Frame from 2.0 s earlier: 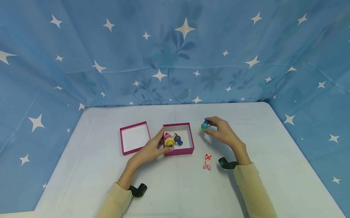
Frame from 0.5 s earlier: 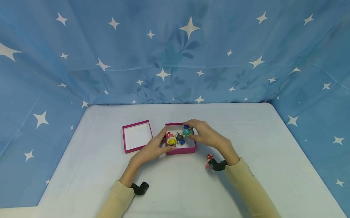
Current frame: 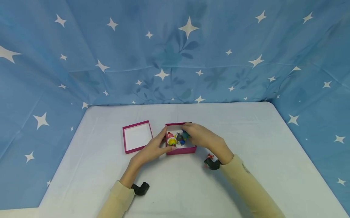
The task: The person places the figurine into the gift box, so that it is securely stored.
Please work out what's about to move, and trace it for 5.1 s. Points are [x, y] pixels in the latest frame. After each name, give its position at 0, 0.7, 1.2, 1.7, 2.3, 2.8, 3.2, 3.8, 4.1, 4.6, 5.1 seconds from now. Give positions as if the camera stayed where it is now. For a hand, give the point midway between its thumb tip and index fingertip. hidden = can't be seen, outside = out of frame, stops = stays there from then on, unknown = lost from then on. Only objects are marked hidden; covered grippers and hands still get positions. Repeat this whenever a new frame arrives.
right hand: [187, 135] [188, 139] [187, 140] [188, 140] [186, 141] [185, 137] [195, 137] [210, 151] [210, 157] [210, 161] [212, 163]

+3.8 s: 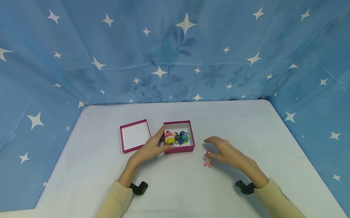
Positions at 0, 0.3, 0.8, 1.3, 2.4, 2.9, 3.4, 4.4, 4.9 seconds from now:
pink and red figurine: [208, 160] [208, 160] [208, 159] [209, 159] [208, 152] [202, 145] [192, 138] [179, 136] [180, 140]
right hand: [208, 150] [208, 155] [208, 159] [211, 161] [210, 153] [205, 146] [195, 138] [180, 136] [181, 142]

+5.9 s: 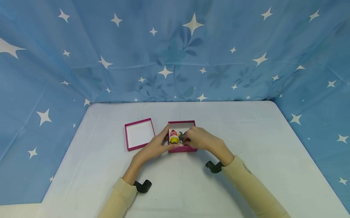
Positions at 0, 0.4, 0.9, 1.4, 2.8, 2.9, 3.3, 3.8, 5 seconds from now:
magenta gift box lid: [140, 134] [140, 134] [140, 134] [140, 134] [139, 129] [139, 126] [144, 114] [171, 105] [184, 116]
left hand: [176, 134] [175, 134] [146, 128] [125, 130] [123, 125] [123, 122] [130, 111] [157, 103] [172, 113]
right hand: [186, 146] [184, 140] [171, 130] [154, 127] [153, 121] [152, 119] [160, 108] [191, 101] [204, 116]

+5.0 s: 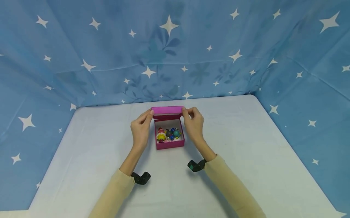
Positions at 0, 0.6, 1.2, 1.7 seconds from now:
magenta gift box lid: [167, 113] [167, 121] [168, 126] [168, 129]
left hand: [155, 111] [156, 123] [157, 132] [157, 136]
right hand: [186, 111] [186, 121] [185, 128] [187, 135]

